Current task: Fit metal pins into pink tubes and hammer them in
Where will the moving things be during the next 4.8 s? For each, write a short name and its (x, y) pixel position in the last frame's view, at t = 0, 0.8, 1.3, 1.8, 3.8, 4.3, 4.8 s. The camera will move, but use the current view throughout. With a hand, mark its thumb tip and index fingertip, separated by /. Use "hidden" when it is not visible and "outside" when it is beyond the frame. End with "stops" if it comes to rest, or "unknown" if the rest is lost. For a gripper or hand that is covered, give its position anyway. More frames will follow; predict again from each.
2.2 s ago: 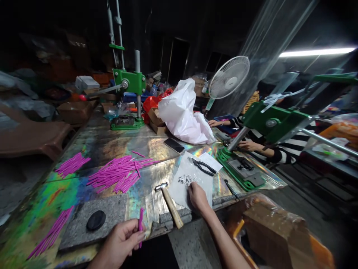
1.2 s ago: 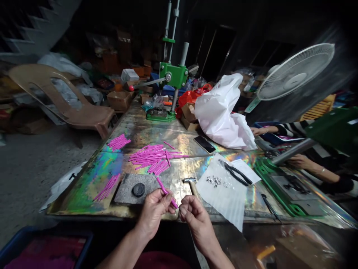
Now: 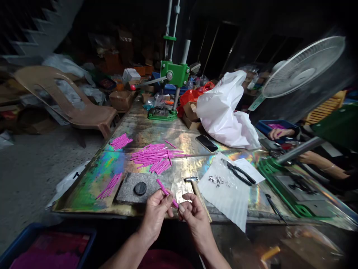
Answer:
pink tube: (167, 194) (123, 182) (126, 183) (137, 185) hidden hidden hidden
left hand: (174, 194)/(173, 198) (131, 182)/(130, 184) (132, 184)/(132, 187) (136, 187)/(141, 190) (102, 192)/(104, 197) (136, 165)/(134, 171) (130, 165)/(132, 169)
right hand: (181, 205)/(183, 199) (198, 201)/(200, 198) (197, 202)/(200, 198) (192, 198)/(196, 198) unknown

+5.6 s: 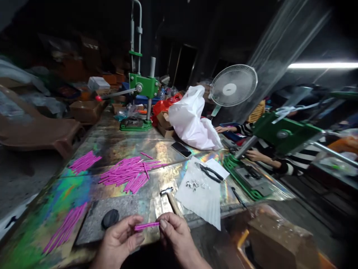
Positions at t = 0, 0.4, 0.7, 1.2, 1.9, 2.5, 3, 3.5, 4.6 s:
pink tube: (147, 226) (145, 220) (148, 224) (146, 223) (145, 219) (141, 223) (143, 224) (139, 222) (89, 222)
small metal pin: hidden hidden hidden hidden (163, 225) (159, 233) (159, 233) (154, 231) hidden
left hand: (143, 232)/(143, 220) (152, 222)/(151, 220) (154, 225)/(152, 223) (152, 224)/(152, 225) (150, 217)/(151, 219) (148, 222)/(148, 224) (149, 223)/(150, 226) (145, 219)/(146, 222) (96, 221)/(98, 223)
right hand: (160, 221)/(159, 230) (184, 199)/(181, 204) (195, 185)/(196, 187) (197, 187)/(196, 190) (166, 223)/(167, 222) (161, 232)/(163, 230) (161, 232)/(163, 228) (155, 226)/(158, 217) (173, 220)/(174, 221)

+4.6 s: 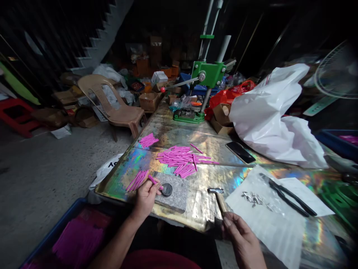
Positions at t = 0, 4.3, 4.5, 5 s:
left hand: (159, 183)/(160, 185) (180, 160)/(180, 158) (180, 164)/(181, 167) (210, 218)/(201, 216)
right hand: (225, 218)/(225, 220) (229, 220)/(226, 212) (227, 220)/(223, 215) (201, 222)/(196, 227)

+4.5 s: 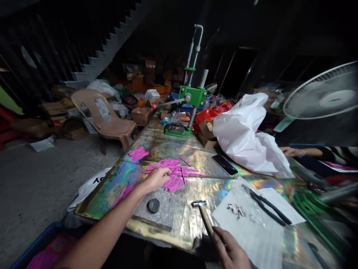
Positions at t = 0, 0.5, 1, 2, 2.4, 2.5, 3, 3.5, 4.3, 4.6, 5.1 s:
wooden-handled hammer: (207, 221) (209, 220) (209, 220) (209, 220) (209, 220) (209, 220) (209, 220) (209, 220) (208, 223) (208, 223) (205, 213)
pink tube: hidden (183, 222) (188, 226) (188, 220) (181, 212) (181, 213) (181, 215) (181, 216) (145, 195) (145, 196) (153, 198)
small metal pin: hidden hidden hidden (229, 218) (198, 231) (194, 231) (192, 233) (192, 234) hidden hidden hidden
left hand: (169, 178)/(170, 181) (194, 233)/(188, 232) (196, 232)/(192, 234) (196, 223)/(193, 230) (189, 215)/(187, 218) (188, 215)/(186, 218) (188, 216)/(186, 221) (189, 219)/(188, 224) (149, 198)/(149, 201) (149, 199)/(150, 202) (152, 201)/(156, 206)
right hand: (213, 236)/(210, 230) (187, 238)/(183, 245) (243, 215)/(239, 217) (233, 220)/(229, 224) (202, 232)/(202, 230) (198, 232)/(199, 230) (195, 233)/(196, 231) (195, 231)/(197, 223) (210, 230)/(212, 228) (210, 231)/(212, 226) (205, 221)/(207, 225)

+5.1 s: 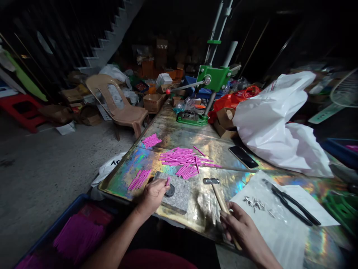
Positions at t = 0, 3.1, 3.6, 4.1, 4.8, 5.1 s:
wooden-handled hammer: (222, 202) (219, 210) (222, 211) stops
pink tube: hidden hidden (197, 217) (199, 211) (196, 208) (196, 207)
left hand: (167, 186)/(170, 190) (181, 167)/(182, 169) (198, 220)/(199, 224) (209, 216)/(206, 217) (204, 215)/(199, 213) (205, 214)/(201, 217)
right hand: (222, 209)/(223, 213) (224, 216)/(221, 212) (210, 216)/(205, 222) (216, 213)/(213, 220) (251, 202)/(252, 204) (257, 204)/(257, 207)

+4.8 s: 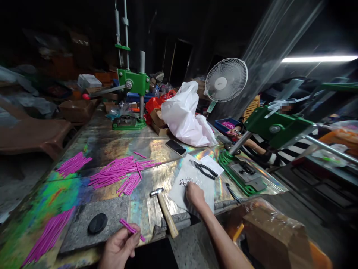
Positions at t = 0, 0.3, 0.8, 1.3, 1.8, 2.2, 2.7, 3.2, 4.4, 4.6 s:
pink tube: (133, 230) (132, 230) (138, 233) (135, 230) (124, 229) (122, 229) (124, 229) (125, 230) (69, 228) (73, 227)
small metal pin: hidden hidden (168, 209) (143, 237) (142, 240) (139, 241) (140, 241) (140, 245) hidden hidden
left hand: (139, 234)/(139, 232) (139, 234)/(140, 236) (146, 235)/(147, 238) (143, 237)/(141, 250) (132, 228)/(134, 232) (130, 228)/(131, 231) (131, 229)/(133, 231) (133, 230)/(134, 235) (85, 225)/(82, 230) (85, 227)/(84, 231)
right hand: (185, 187)/(187, 187) (188, 187)/(189, 189) (169, 208)/(171, 216) (143, 236)/(147, 245) (142, 233)/(149, 248) (139, 236)/(146, 249) (140, 239)/(147, 251) (141, 241)/(147, 253) (168, 220)/(170, 218) (167, 221)/(169, 218)

